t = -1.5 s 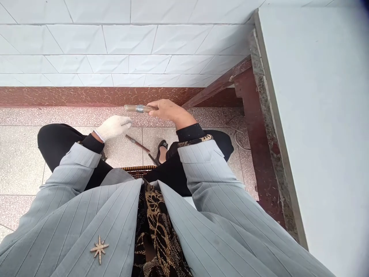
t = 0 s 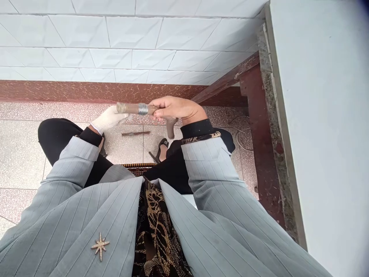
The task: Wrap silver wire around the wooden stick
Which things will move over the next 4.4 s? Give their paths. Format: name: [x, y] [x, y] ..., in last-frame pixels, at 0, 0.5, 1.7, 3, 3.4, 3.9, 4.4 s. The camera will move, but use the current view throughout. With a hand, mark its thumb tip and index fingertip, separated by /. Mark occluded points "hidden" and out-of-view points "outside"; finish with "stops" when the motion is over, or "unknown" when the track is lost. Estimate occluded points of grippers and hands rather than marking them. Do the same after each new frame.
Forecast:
forked wooden stick: [152, 110] [150, 112] [149, 111] [150, 126] [152, 98] [148, 115] [148, 118]
silver wire: [142, 109] [141, 112] [141, 111] [141, 130] [143, 93] [139, 117] [139, 121]
left hand: [128, 115]/[130, 120] [133, 123]/[131, 128] [135, 124]/[134, 129] [128, 118]/[128, 122] [133, 121]/[133, 125] [133, 124]/[130, 129] [130, 118]/[129, 120]
right hand: [149, 118]/[150, 117] [151, 117]/[145, 116] [150, 116]/[144, 114] [150, 129]/[141, 128] [148, 103]/[139, 96] [149, 119]/[144, 118] [148, 126]/[135, 118]

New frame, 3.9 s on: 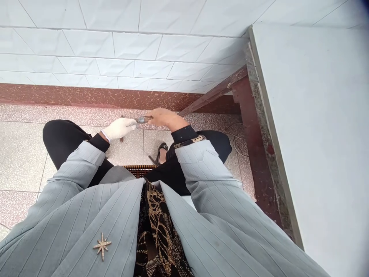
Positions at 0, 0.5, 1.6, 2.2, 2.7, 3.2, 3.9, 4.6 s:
forked wooden stick: [149, 119] [149, 121] hidden [154, 96] [149, 130] [154, 96] [148, 131] [149, 119]
silver wire: [141, 120] [141, 123] [141, 130] [148, 90] [141, 134] [148, 90] [141, 135] [141, 120]
left hand: [135, 127]/[132, 131] [132, 121]/[131, 123] [124, 115]/[126, 118] [137, 128]/[136, 132] [130, 121]/[130, 125] [136, 128]/[135, 132] [129, 118]/[129, 123] [137, 129]/[135, 134]

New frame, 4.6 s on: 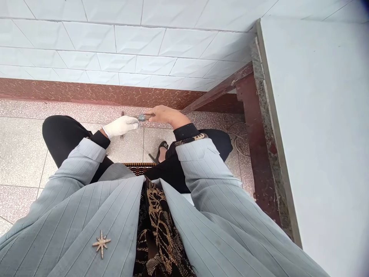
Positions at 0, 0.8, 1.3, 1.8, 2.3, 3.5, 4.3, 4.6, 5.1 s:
forked wooden stick: [150, 116] [156, 96] [150, 127] [158, 93] [150, 121] [154, 103] [151, 124] [156, 109] [152, 106]
silver wire: [142, 118] [147, 91] [143, 131] [151, 87] [142, 123] [146, 102] [144, 127] [148, 109] [145, 105]
left hand: [138, 126]/[135, 131] [139, 124]/[138, 130] [133, 121]/[132, 126] [138, 124]/[137, 129] [135, 124]/[134, 129] [132, 116]/[133, 121] [137, 126]/[135, 130] [133, 118]/[133, 122] [140, 128]/[138, 131]
right hand: [150, 121]/[142, 117] [149, 100]/[147, 91] [152, 131]/[143, 129] [150, 95]/[148, 87] [151, 125]/[143, 122] [150, 114]/[141, 104] [152, 128]/[144, 125] [155, 117]/[142, 108] [151, 111]/[147, 102]

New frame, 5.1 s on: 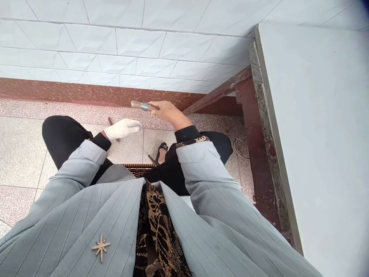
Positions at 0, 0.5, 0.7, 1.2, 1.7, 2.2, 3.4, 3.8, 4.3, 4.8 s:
forked wooden stick: [152, 108] [150, 126] [150, 128] [156, 94] [150, 130] [152, 112] hidden [149, 131] [158, 98] [149, 132]
silver wire: [145, 106] [143, 128] [142, 131] [151, 89] [144, 134] [143, 110] [147, 100] [143, 135] [152, 92] [142, 135]
left hand: [140, 129]/[138, 133] [131, 119]/[132, 123] [130, 116]/[130, 120] [139, 125]/[139, 130] [137, 126]/[135, 130] [138, 124]/[137, 129] [141, 127]/[139, 132] [134, 122]/[133, 126] [139, 127]/[139, 131] [132, 120]/[133, 124]
right hand: [151, 113]/[147, 104] [152, 130]/[142, 127] [150, 134]/[139, 129] [151, 101]/[146, 90] [151, 137]/[143, 134] [147, 117]/[141, 111] unknown

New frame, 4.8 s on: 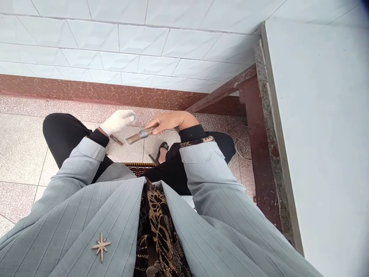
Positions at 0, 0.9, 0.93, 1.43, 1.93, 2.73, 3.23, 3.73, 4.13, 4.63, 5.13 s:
forked wooden stick: [150, 131] [153, 112] [153, 112] [155, 110] [154, 117] [156, 103] [150, 130] [159, 99] [153, 114] [157, 101] [154, 111]
silver wire: [143, 134] [146, 112] [146, 112] [149, 105] [147, 119] [149, 99] [143, 133] [153, 95] [146, 115] [150, 98] [147, 111]
left hand: [134, 119]/[134, 123] [141, 129]/[138, 133] [141, 130]/[138, 133] [133, 126]/[132, 128] [135, 125]/[132, 128] [141, 127]/[140, 131] [133, 117]/[134, 120] [138, 125]/[140, 128] [137, 124]/[138, 127] [135, 118]/[135, 123] [139, 126]/[138, 129]
right hand: [151, 135]/[145, 133] [154, 117]/[149, 115] [153, 117]/[148, 115] [153, 108]/[149, 112] [153, 123]/[151, 123] [153, 107]/[151, 105] [151, 135]/[144, 134] [154, 103]/[152, 99] [153, 120]/[149, 118] [150, 108]/[149, 108] [154, 116]/[152, 115]

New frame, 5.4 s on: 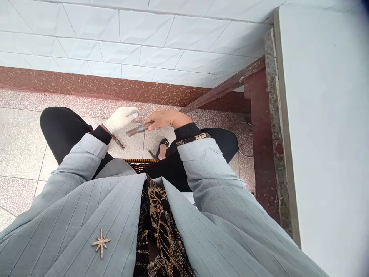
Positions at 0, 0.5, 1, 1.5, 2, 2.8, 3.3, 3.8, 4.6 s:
forked wooden stick: [148, 125] [157, 95] [151, 122] [155, 100] [154, 106] [155, 99] [152, 118] [152, 105] [150, 124]
silver wire: [141, 129] [149, 92] [144, 124] [147, 97] [147, 106] [148, 97] [145, 119] [144, 104] [143, 127]
left hand: [135, 115]/[136, 119] [140, 120]/[139, 125] [139, 120]/[136, 124] [136, 115]/[137, 120] [142, 125]/[140, 129] [137, 116]/[137, 121] [139, 120]/[138, 124] unknown
right hand: [150, 129]/[146, 131] [151, 102]/[149, 100] [152, 126]/[150, 127] [148, 107]/[150, 107] [154, 112]/[153, 111] [148, 106]/[148, 106] [153, 122]/[153, 123] [147, 113]/[146, 113] [152, 128]/[150, 129]

